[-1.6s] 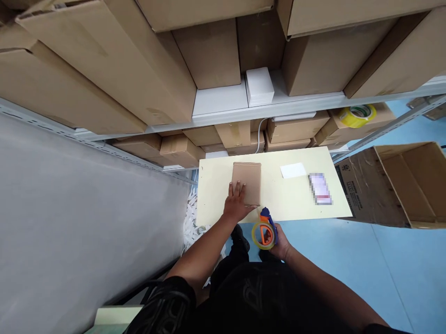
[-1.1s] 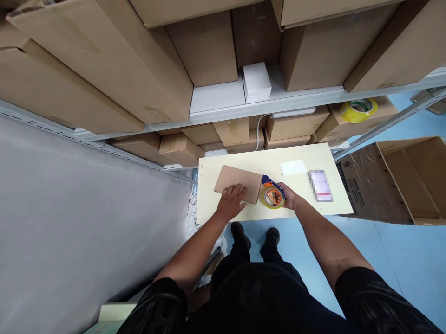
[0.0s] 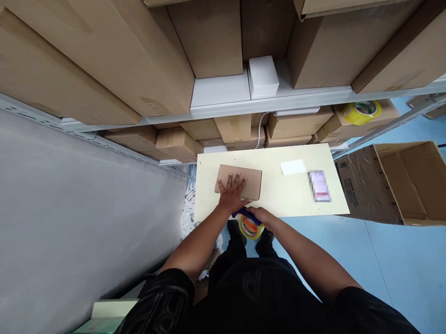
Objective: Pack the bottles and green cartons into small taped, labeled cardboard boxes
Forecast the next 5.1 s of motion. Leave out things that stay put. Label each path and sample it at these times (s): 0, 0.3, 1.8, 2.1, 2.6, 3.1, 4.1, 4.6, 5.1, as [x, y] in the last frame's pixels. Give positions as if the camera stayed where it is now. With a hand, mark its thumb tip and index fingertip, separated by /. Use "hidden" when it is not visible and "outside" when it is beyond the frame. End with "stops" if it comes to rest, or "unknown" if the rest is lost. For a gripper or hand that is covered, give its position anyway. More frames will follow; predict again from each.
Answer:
small brown cardboard box: [239, 183] [239, 182] [237, 185] [237, 184] [244, 175] stops
orange and blue tape dispenser: [249, 224] [274, 215] [281, 191] stops
left hand: [250, 199]/[245, 179] [244, 195]/[239, 178] [223, 198]/[221, 183] [218, 192]/[217, 178] [283, 175]/[284, 175] [285, 172]/[286, 168] [282, 168]/[281, 170] stops
right hand: [248, 208]/[249, 215] [275, 213]/[277, 219] [258, 193]/[258, 185] [263, 195]/[262, 188] [292, 201]/[287, 200] [312, 202]/[306, 200] [304, 197]/[298, 197] [301, 174]/[299, 173] unknown

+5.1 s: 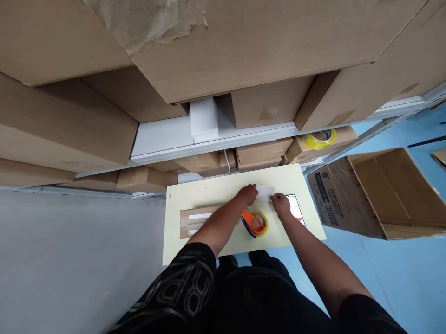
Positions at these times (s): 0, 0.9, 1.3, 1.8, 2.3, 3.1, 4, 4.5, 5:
white shipping label: [265, 193] [266, 191] [260, 191] [244, 190] [245, 192] [216, 192] [203, 246] [198, 246] [207, 247]
left hand: [253, 197]/[255, 196] [264, 195]/[263, 197] [256, 192]/[254, 195] [239, 189]/[238, 188] [233, 194]/[233, 193] [207, 202]/[206, 211] [143, 272]/[168, 260] [145, 279]/[166, 261] [132, 319]/[153, 299]

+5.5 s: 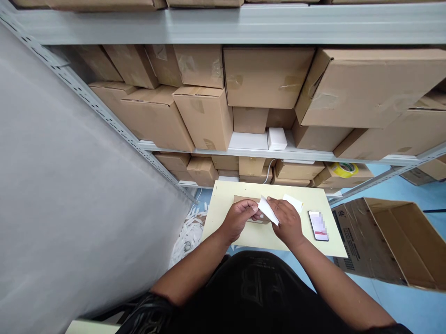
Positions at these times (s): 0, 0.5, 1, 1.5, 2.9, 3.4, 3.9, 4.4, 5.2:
white shipping label: [268, 211] [266, 209] [259, 209] [251, 211] [238, 210] [247, 213] [254, 206] stops
left hand: [259, 207]/[258, 210] [257, 204]/[257, 209] [259, 207]/[259, 211] [238, 215]/[238, 217] [169, 242]/[168, 242] [232, 216]/[232, 221] [240, 206]/[240, 209] [238, 207]/[239, 209] [232, 205]/[231, 203]
right hand: [274, 213]/[265, 197] [269, 213]/[264, 197] [258, 210]/[255, 210] [258, 206]/[258, 211] [250, 211]/[251, 213] [260, 223]/[260, 222] [264, 212]/[265, 213] [263, 211]/[260, 207] [271, 214]/[270, 211]

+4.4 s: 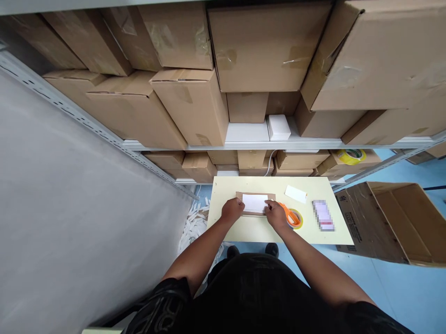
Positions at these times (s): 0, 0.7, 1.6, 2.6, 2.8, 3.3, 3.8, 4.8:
small brown cardboard box: [256, 204] [255, 204] [264, 202] [413, 207] [429, 204] outside outside outside
white shipping label: [254, 203] [255, 204] [264, 200] [410, 204] [425, 202] outside outside hidden
left hand: [241, 205]/[242, 207] [234, 203]/[233, 201] [241, 198]/[244, 194] [382, 192]/[373, 187] [397, 184]/[388, 182] outside outside outside
right hand: [267, 207]/[264, 202] [276, 210]/[275, 205] [289, 219]/[286, 208] outside/[431, 222] outside outside outside outside

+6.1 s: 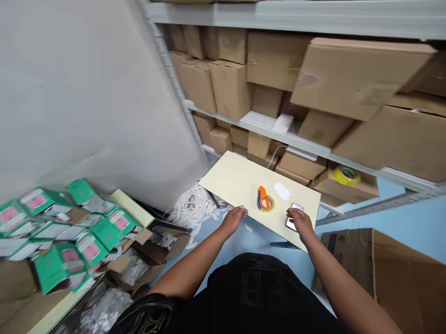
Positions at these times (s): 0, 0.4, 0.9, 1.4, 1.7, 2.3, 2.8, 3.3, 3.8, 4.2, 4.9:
green carton: [49, 269] [49, 269] [49, 269] [49, 269] [49, 269] [53, 272] [40, 288] [58, 267] [164, 197] [209, 175] [226, 170]
left hand: [244, 205]/[248, 213] [198, 204]/[207, 211] [150, 227]/[161, 229] [75, 272]/[81, 270] [59, 288]/[39, 297] [67, 278]/[70, 283] [48, 296]/[60, 291] [62, 279]/[73, 269] [164, 206]/[167, 204] [209, 180]/[208, 183] [228, 162]/[228, 171]
right hand: [291, 210]/[287, 211] [241, 188]/[241, 191] [188, 190]/[190, 193] [132, 217]/[138, 218] [99, 239]/[106, 240] [69, 270]/[74, 269] [65, 286]/[73, 277] [76, 272]/[86, 260] [172, 206]/[176, 200] [215, 184]/[217, 183] [234, 169]/[231, 175]

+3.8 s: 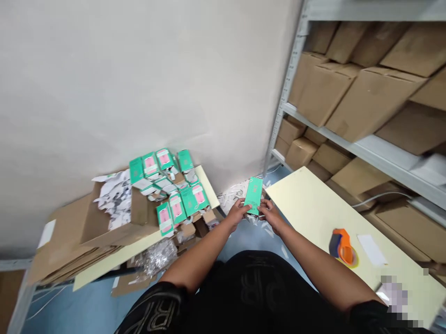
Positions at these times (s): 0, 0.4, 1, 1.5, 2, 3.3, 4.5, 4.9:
green carton: [254, 196] [303, 194] [316, 193] [327, 192] [329, 193] [321, 193] hidden hidden
pink bottle: hidden hidden hidden [324, 193] [325, 196] [363, 166] [350, 172] [348, 175]
left hand: [252, 205]/[249, 201] [302, 200]/[294, 199] [321, 184]/[312, 192] [321, 184]/[317, 188] [324, 190]/[322, 191] [354, 162]/[356, 158] [367, 173]/[355, 171] [355, 166]/[351, 175]
right hand: [258, 208]/[258, 202] [304, 205]/[303, 203] [322, 193]/[314, 198] [327, 196]/[330, 196] [328, 201]/[332, 200] [314, 201]/[323, 198] [348, 184]/[353, 175] [361, 165]/[352, 167]

